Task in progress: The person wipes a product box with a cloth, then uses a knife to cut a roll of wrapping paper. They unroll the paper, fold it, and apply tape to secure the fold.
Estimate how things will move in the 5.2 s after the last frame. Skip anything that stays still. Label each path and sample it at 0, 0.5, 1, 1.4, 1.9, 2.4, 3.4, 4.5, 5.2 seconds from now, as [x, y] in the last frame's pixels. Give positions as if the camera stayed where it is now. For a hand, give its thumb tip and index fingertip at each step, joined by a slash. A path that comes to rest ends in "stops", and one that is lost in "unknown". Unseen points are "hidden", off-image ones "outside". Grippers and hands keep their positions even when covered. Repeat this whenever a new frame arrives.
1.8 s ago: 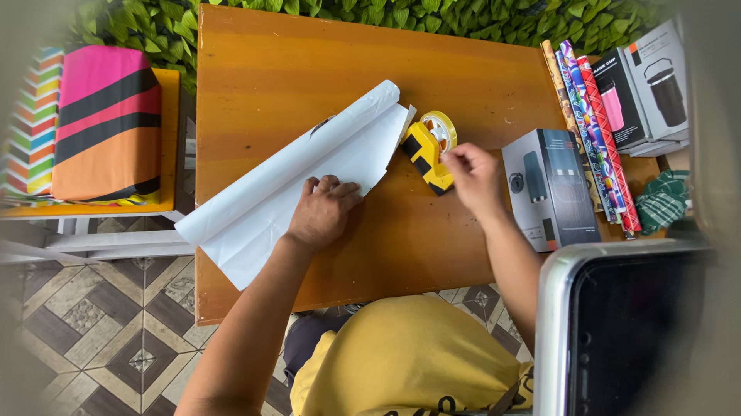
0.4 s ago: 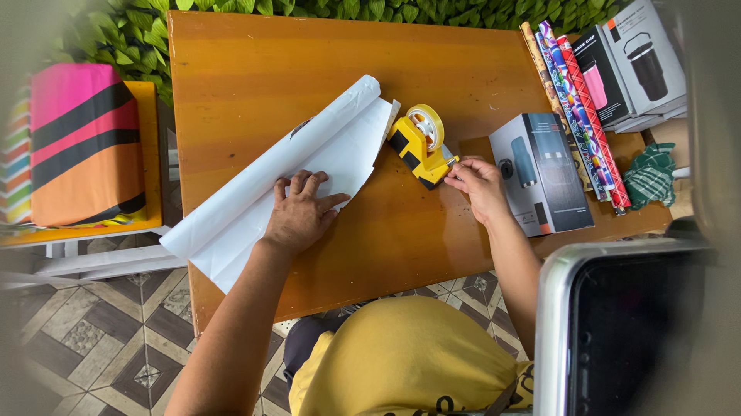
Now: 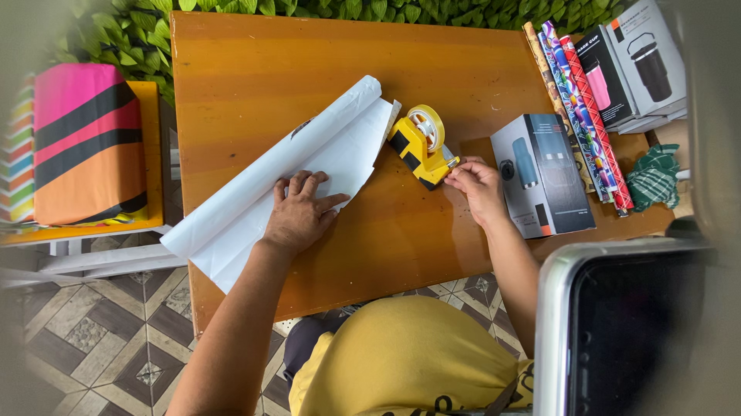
strip of clear tape: [450, 159] [444, 182] [353, 191] [362, 190] [357, 183] [345, 166] [340, 192] stops
left hand: [334, 214]/[345, 201] [332, 210]/[330, 212] [356, 197]/[353, 196] [359, 203]/[356, 210] [352, 200]/[355, 192] [330, 211]/[339, 197] [337, 229]/[336, 202] [339, 231]/[337, 203] [341, 226]/[333, 198]
right hand: [456, 171]/[453, 173] [457, 185]/[446, 185] [374, 202]/[353, 191] [376, 185]/[368, 175] [364, 178]/[367, 178] [354, 163]/[348, 161] [340, 186]/[339, 184] [339, 192]/[340, 191] [339, 193]/[340, 189]

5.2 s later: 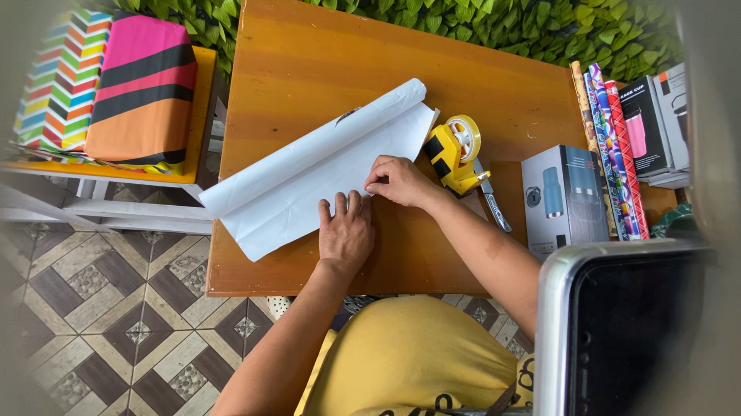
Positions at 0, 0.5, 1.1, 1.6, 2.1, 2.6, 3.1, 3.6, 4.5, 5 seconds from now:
white-backed London print wrapping paper: [318, 169] [320, 166] [320, 166] [322, 167] [323, 169] [331, 164] [349, 162] [349, 170] [346, 128] [362, 131]
left hand: [364, 222]/[362, 194] [366, 221]/[362, 193] [368, 222]/[363, 195] [367, 224]/[365, 196] [368, 225]/[365, 192] [352, 214]/[356, 199] [349, 172]/[344, 119] [316, 152]/[305, 122] [313, 149]/[299, 128] [336, 156]/[319, 141]
right hand: [368, 190]/[369, 187] [368, 186]/[369, 181] [369, 187]/[389, 172] [372, 179]/[390, 165] [374, 175]/[390, 163] [411, 168]/[412, 163] [421, 182]/[411, 169] [403, 164]/[409, 157] [466, 172]/[502, 143] [457, 186]/[473, 173]

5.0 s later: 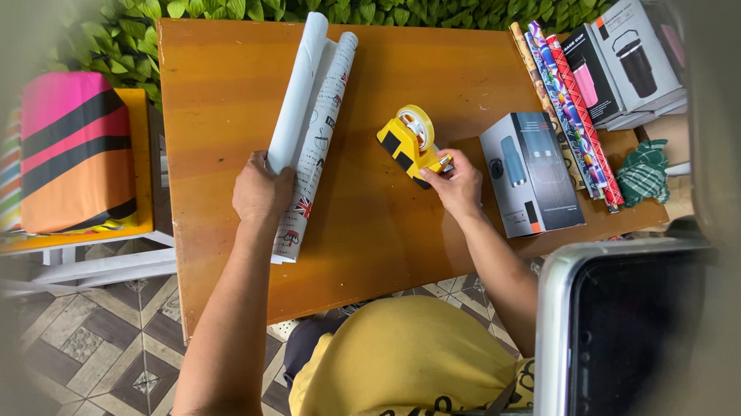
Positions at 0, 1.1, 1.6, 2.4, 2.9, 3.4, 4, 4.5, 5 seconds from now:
white-backed London print wrapping paper: [310, 139] [353, 147] [329, 147] [330, 150] [333, 151] [350, 141] [361, 130] [364, 133] [378, 126]
yellow tape dispenser: [410, 144] [449, 91] stops
left hand: [289, 170]/[270, 158] [319, 193]/[346, 148] [329, 195]/[314, 144] [259, 186]/[274, 145] [272, 192]/[270, 145] [323, 166]/[298, 153] [355, 160]/[316, 152] [381, 176]/[330, 145] [368, 132]/[344, 132]
right hand: [423, 170]/[437, 153] [395, 184]/[390, 136] [348, 176]/[365, 137] [398, 174]/[395, 162] [413, 167]/[408, 156] [370, 190]/[357, 171] [380, 190]/[362, 164] [374, 188]/[367, 165] [387, 157]/[376, 141]

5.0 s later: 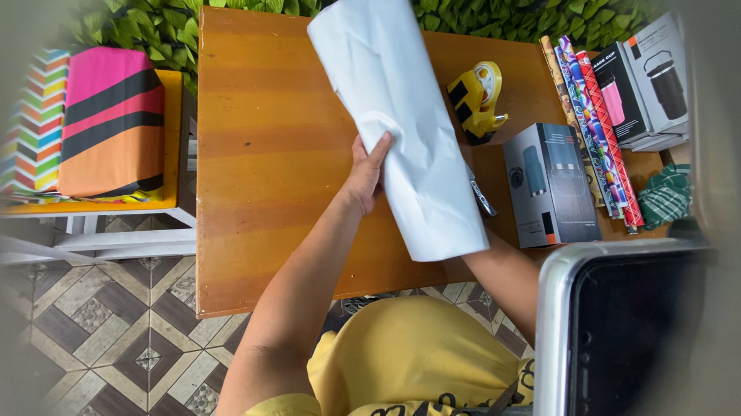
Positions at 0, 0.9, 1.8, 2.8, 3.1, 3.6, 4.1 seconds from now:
white-backed London print wrapping paper: [399, 129] [288, 138] [346, 133] [350, 136] [348, 140] [331, 145] [312, 143]
left hand: [390, 135]/[364, 133] [227, 206]/[202, 199] [299, 190]/[307, 195] [272, 204]/[255, 206] [294, 186]/[296, 170] [329, 219]/[339, 203] [336, 224]/[340, 194]
right hand: [407, 161]/[396, 144] [369, 120]/[361, 98] [359, 181]/[350, 148] [366, 207]/[357, 175] [366, 209]/[357, 176] [365, 214]/[355, 177] [375, 192]/[369, 161]

